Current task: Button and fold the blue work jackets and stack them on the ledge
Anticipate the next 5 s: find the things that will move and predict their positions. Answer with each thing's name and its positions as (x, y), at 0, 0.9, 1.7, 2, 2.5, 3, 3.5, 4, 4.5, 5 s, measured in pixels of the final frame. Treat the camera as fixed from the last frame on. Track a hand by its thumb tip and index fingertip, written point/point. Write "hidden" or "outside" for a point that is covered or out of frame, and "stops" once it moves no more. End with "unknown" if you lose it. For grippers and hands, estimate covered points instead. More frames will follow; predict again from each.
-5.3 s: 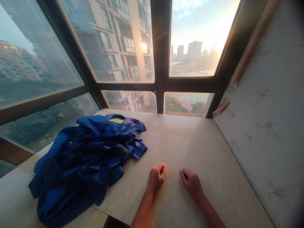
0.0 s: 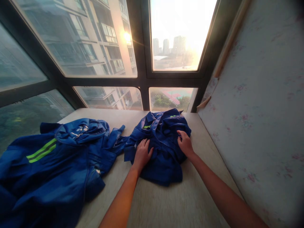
blue work jacket with yellow reflective stripes: (161, 146) (166, 142) (168, 161) (169, 165) (170, 169) (173, 173) (167, 166) (167, 163) (174, 166) hidden
left hand: (152, 148)/(151, 141) (99, 145)/(102, 138) outside/(135, 215) (123, 196)/(121, 197) (157, 197)/(171, 185) (164, 220)/(170, 208) (152, 167)/(151, 156) (151, 158)/(149, 149) (126, 169)/(130, 165) unknown
right hand: (180, 138)/(176, 132) (220, 119)/(218, 115) (223, 212)/(220, 196) (211, 174)/(211, 170) (199, 167)/(203, 158) outside (178, 163)/(176, 154) (179, 157)/(177, 148) (186, 160)/(183, 152) (186, 161)/(183, 152)

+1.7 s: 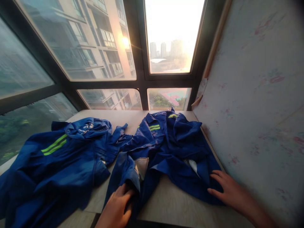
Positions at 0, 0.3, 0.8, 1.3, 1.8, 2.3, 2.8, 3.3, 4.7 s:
blue work jacket with yellow reflective stripes: (165, 152) (165, 155) (166, 158) (169, 160) (165, 157) (164, 155) (170, 155) hidden (170, 154)
left hand: (130, 205)/(137, 194) (126, 177)/(125, 180) (154, 176)/(166, 166) (160, 192)/(166, 184) (151, 158)/(150, 149) (150, 150)/(148, 143) (128, 159)/(132, 156) unknown
right hand: (210, 189)/(209, 178) (201, 160)/(202, 158) (192, 155)/(196, 149) (182, 216)/(175, 206) (174, 154)/(172, 147) (175, 149)/(173, 142) (181, 151)/(179, 144) (181, 152)/(179, 145) (170, 174)/(164, 164)

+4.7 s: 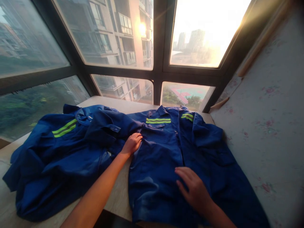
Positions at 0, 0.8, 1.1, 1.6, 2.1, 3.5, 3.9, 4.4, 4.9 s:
left hand: (140, 140)/(144, 137) (136, 140)/(141, 136) (133, 171)/(132, 169) (135, 207)/(139, 192) unknown
right hand: (180, 183)/(174, 170) (187, 225)/(165, 205) (188, 224)/(169, 196) (165, 220)/(163, 190) (219, 218)/(210, 201) (201, 198)/(200, 197) (193, 209)/(187, 200) (190, 211)/(185, 208) (198, 207)/(195, 210)

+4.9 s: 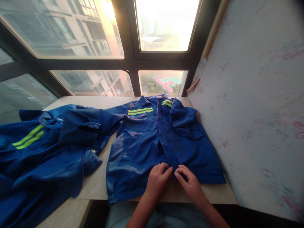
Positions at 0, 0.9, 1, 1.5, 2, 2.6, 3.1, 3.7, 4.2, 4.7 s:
left hand: (170, 173)/(173, 169) (169, 172)/(172, 171) (169, 172)/(172, 171) (162, 181)/(169, 173) (164, 177)/(170, 174) (162, 180)/(165, 182) (162, 181)/(165, 183) (163, 182)/(166, 182) (168, 189)/(173, 192) (168, 177)/(170, 189)
right hand: (177, 173)/(175, 176) (174, 178)/(173, 174) (174, 178)/(172, 174) (172, 175)/(172, 175) (173, 176)/(173, 177) (172, 178)/(171, 179) (172, 178)/(171, 179) stops

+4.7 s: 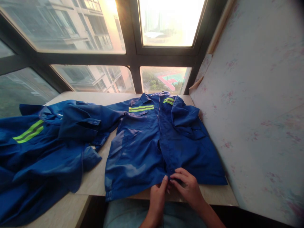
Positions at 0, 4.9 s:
right hand: (173, 179)/(170, 178) (169, 132)/(167, 130)

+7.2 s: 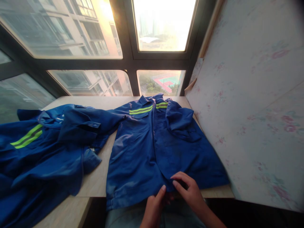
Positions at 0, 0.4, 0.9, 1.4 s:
left hand: (165, 185)/(170, 194) (165, 183)/(169, 195) (164, 183)/(169, 186) (132, 207)/(133, 205)
right hand: (174, 182)/(171, 181) (172, 185)/(170, 185) (173, 184)/(167, 182) (170, 197)/(165, 199)

